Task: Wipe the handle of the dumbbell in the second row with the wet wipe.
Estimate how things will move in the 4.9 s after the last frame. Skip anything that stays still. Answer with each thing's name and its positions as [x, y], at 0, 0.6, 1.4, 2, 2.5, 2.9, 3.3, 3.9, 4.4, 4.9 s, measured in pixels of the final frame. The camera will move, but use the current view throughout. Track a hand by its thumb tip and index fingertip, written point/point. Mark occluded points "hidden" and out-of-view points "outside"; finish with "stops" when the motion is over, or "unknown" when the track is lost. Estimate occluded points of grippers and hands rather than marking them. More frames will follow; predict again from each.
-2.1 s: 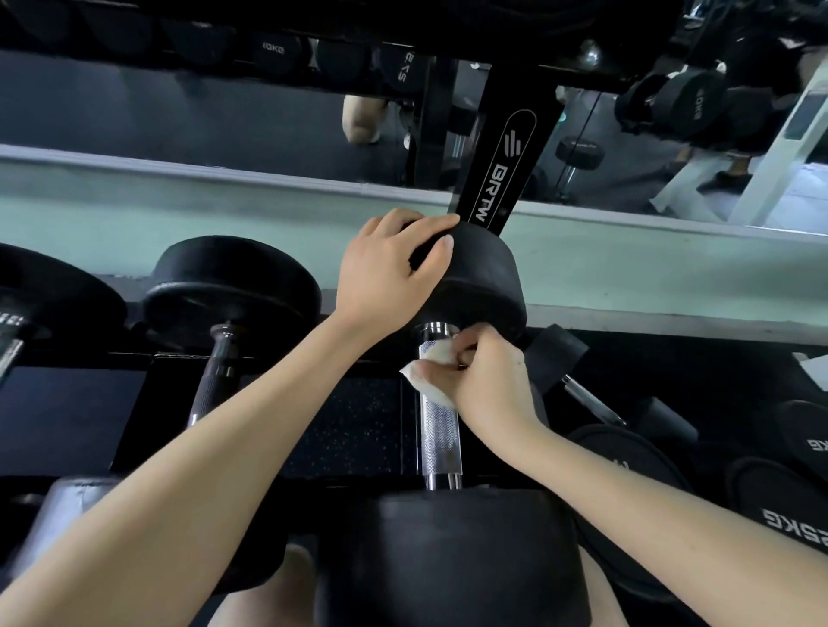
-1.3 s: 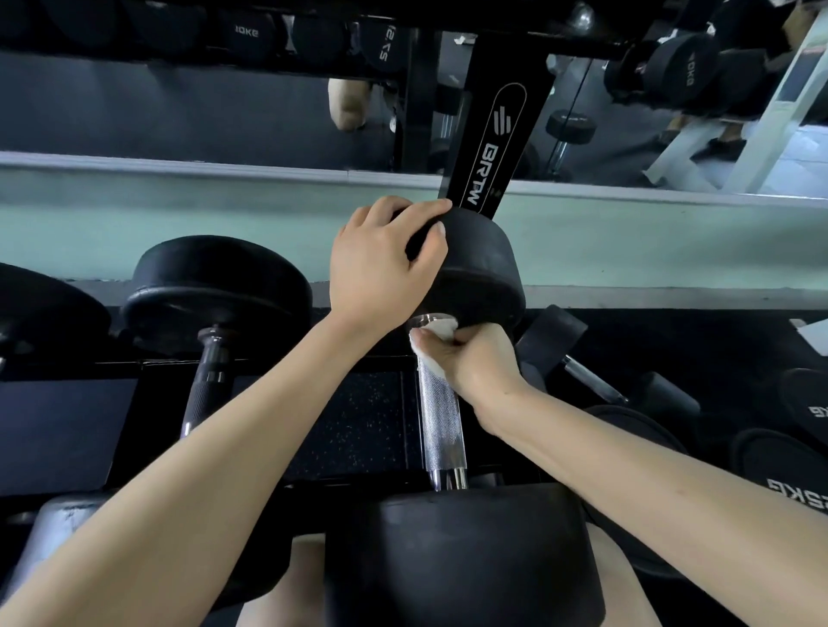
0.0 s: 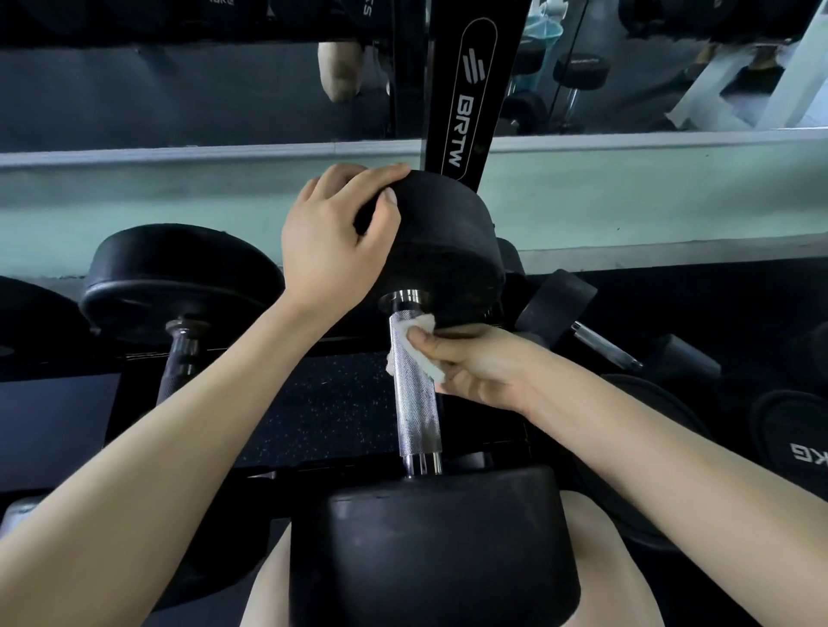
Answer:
white wet wipe: [419, 346] [430, 396] [432, 398] [434, 344] [430, 333] [431, 376] [427, 410] [414, 348] [415, 368] [423, 369]
left hand: [382, 187]/[401, 165] [381, 187]/[402, 163] [377, 186]/[401, 159] [382, 188]/[401, 166] [379, 187]/[401, 167] [379, 190]/[401, 168] [377, 189]/[403, 167] [381, 325]/[394, 343] [420, 336]/[372, 371] [432, 355]/[399, 355]
right hand: [407, 338]/[396, 337] [405, 377]/[396, 397] [417, 384]/[385, 395] [417, 312]/[376, 320] [417, 302]/[387, 317] [408, 351]/[380, 380] [411, 402]/[417, 420] [411, 342]/[414, 339] [452, 389]/[436, 418] [456, 410]/[442, 444]

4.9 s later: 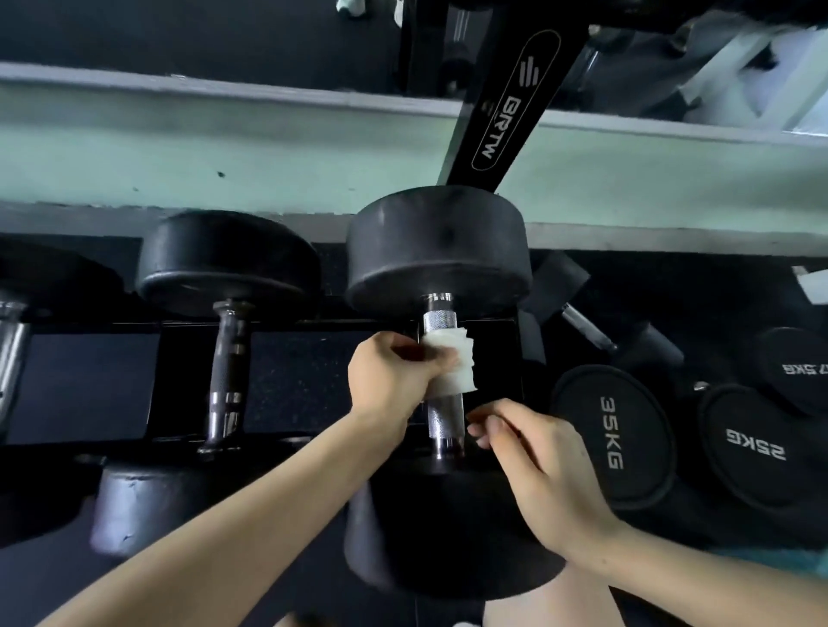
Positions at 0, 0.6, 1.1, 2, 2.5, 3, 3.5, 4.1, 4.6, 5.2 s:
white wet wipe: [450, 362] [451, 343] [447, 362] [446, 379] [448, 404] [453, 386] [446, 322] [448, 326] [460, 381] [446, 375]
left hand: [460, 352]/[428, 347] [448, 325]/[446, 330] [453, 352]/[439, 362] [451, 375]/[446, 388] [457, 413]/[416, 437] [461, 383]/[453, 371] [462, 318]/[438, 332] [450, 305]/[446, 309] [437, 350]/[431, 363] [472, 365]/[470, 366]
right hand: [495, 417]/[474, 436] [500, 422]/[471, 433] [501, 427]/[477, 440] [501, 422]/[478, 437] [517, 414]/[484, 422] [517, 417]/[487, 423] [519, 421]/[485, 428] [522, 421]/[485, 433] [520, 421]/[488, 438] [515, 417]/[485, 437]

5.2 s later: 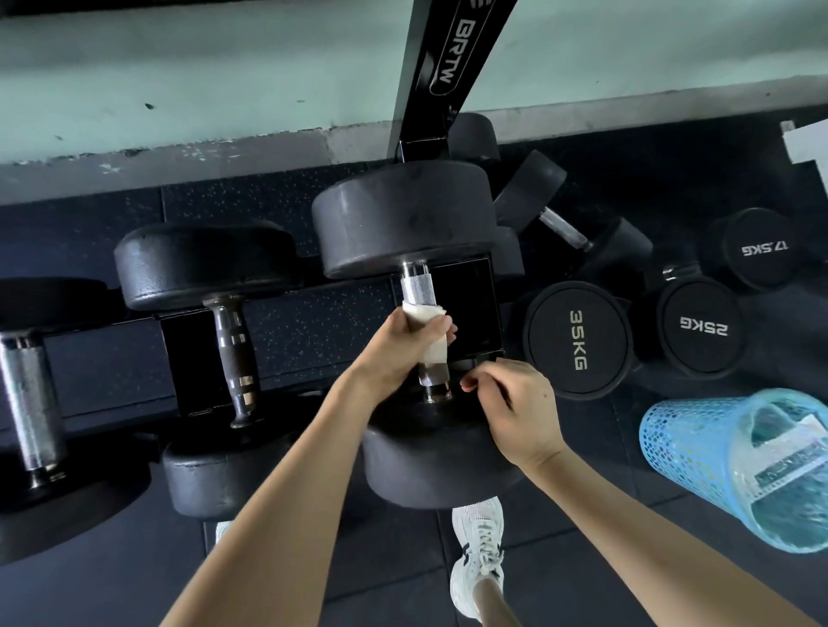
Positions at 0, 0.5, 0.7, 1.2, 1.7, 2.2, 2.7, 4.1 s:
white wet wipe: [428, 331] [434, 369] [435, 372] [438, 371] [422, 377] [379, 364] [208, 323] [226, 344]
left hand: [449, 320]/[448, 319] [463, 359]/[458, 364] [466, 357]/[452, 348] [466, 347]/[454, 348] [406, 353]/[408, 345] [328, 357]/[330, 340] [53, 351]/[72, 346] [14, 297]/[5, 268]
right hand: [487, 370]/[464, 384] [488, 371]/[467, 380] [487, 371]/[463, 379] [487, 368]/[465, 379] [440, 357]/[452, 330] [383, 343]/[390, 355] [205, 317]/[195, 326] [234, 322]/[234, 333]

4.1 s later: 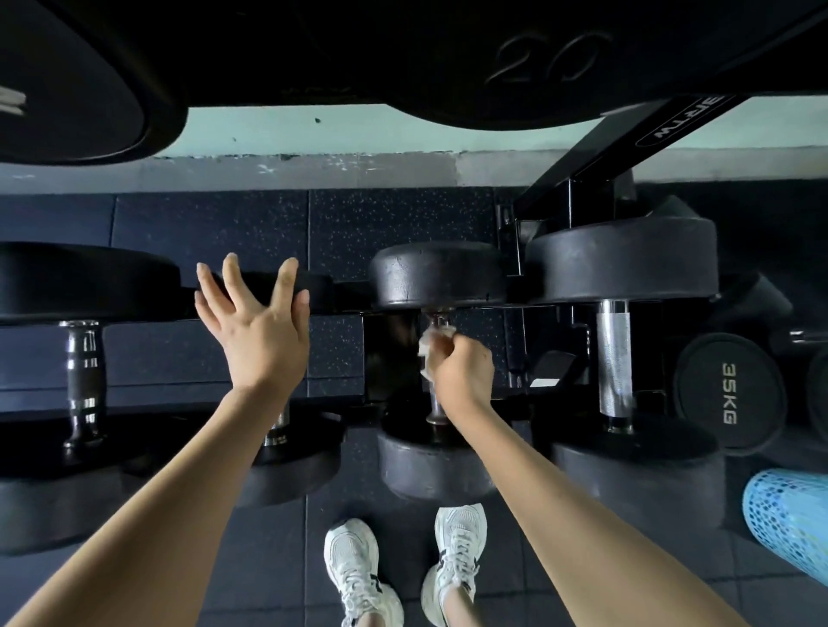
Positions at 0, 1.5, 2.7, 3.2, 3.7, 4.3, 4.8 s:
white wet wipe: [432, 349] [441, 398] [455, 364] [441, 380] [428, 362] [440, 399] [439, 405]
left hand: [296, 287]/[286, 262] [303, 293]/[296, 257] [304, 292]/[296, 256] [262, 352]/[268, 322] [411, 424]/[382, 416] [405, 433]/[381, 424] [406, 431]/[387, 423]
right hand: [446, 331]/[437, 340] [436, 406]/[434, 406] [449, 354]/[459, 334] [444, 371]/[436, 347] [429, 353]/[405, 340] [436, 396]/[430, 398] [432, 406]/[433, 406]

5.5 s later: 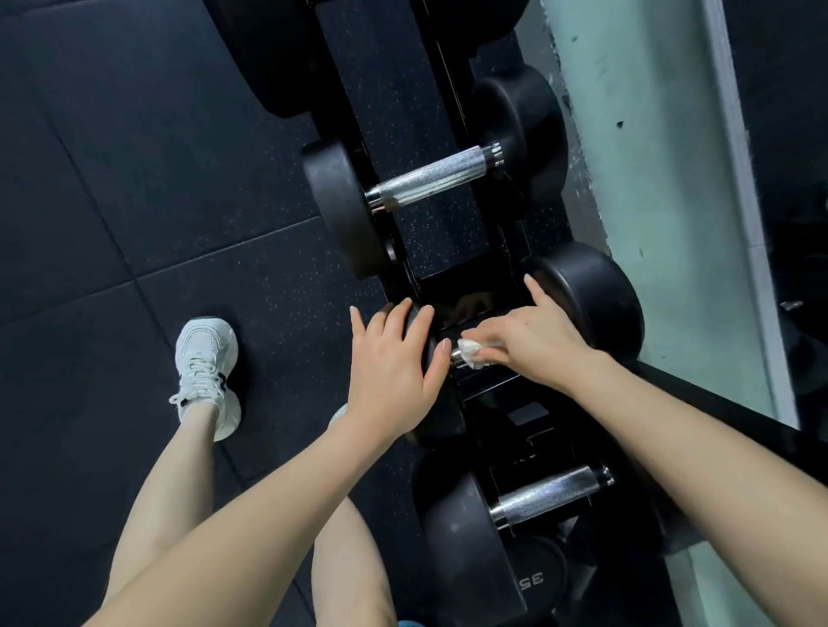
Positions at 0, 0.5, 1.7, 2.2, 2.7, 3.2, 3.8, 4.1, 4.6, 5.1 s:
white wet wipe: [471, 353] [479, 349] [529, 371] [510, 355] [530, 331] [496, 340] [533, 336] [496, 346] [483, 327] [455, 220]
left hand: [443, 337]/[426, 314] [442, 337]/[425, 315] [483, 340]/[465, 322] [513, 330]/[518, 324] [560, 336]/[525, 337] [518, 336]/[496, 345] [550, 329]/[529, 336] [508, 357]/[488, 338] [492, 335]/[479, 323] [476, 224]/[481, 224]
right hand: [469, 344]/[473, 343] [457, 353]/[458, 354] [559, 365]/[532, 351] [540, 364]/[518, 350] [486, 406]/[473, 388] [482, 408]/[466, 390] [476, 410]/[461, 391] [476, 408]/[462, 392] [484, 401]/[474, 387] [460, 224]/[467, 220]

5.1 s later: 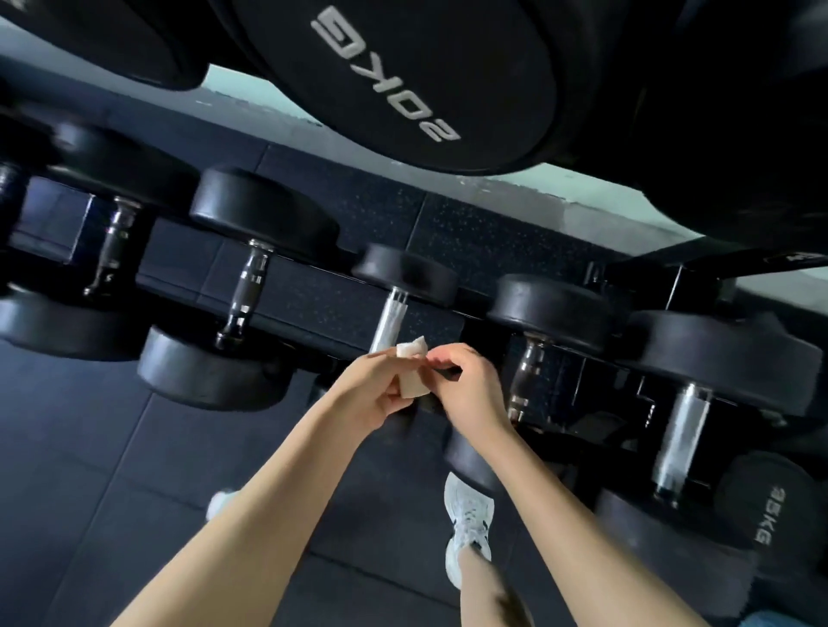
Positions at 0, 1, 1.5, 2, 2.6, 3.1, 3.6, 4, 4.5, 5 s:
white wet wipe: [413, 368] [380, 333] [390, 320] [383, 346] [394, 308] [385, 334] [374, 375] [373, 376] [360, 359] [388, 357]
left hand: [424, 359]/[428, 352] [356, 401]/[336, 371] [358, 404]/[334, 358] [358, 403]/[333, 358] [358, 403]/[334, 357] [359, 403]/[334, 359] [355, 402]/[338, 378] [358, 404]/[334, 366] [319, 357]/[326, 350] [384, 343]/[384, 355]
right hand: [417, 367]/[419, 360] [385, 331]/[380, 352] [389, 315]/[383, 334] [380, 334]/[385, 332] [399, 302]/[399, 319] [385, 328]/[383, 329] [362, 384]/[379, 386] [362, 386]/[371, 378] [364, 345]/[364, 344] [404, 377]/[394, 381]

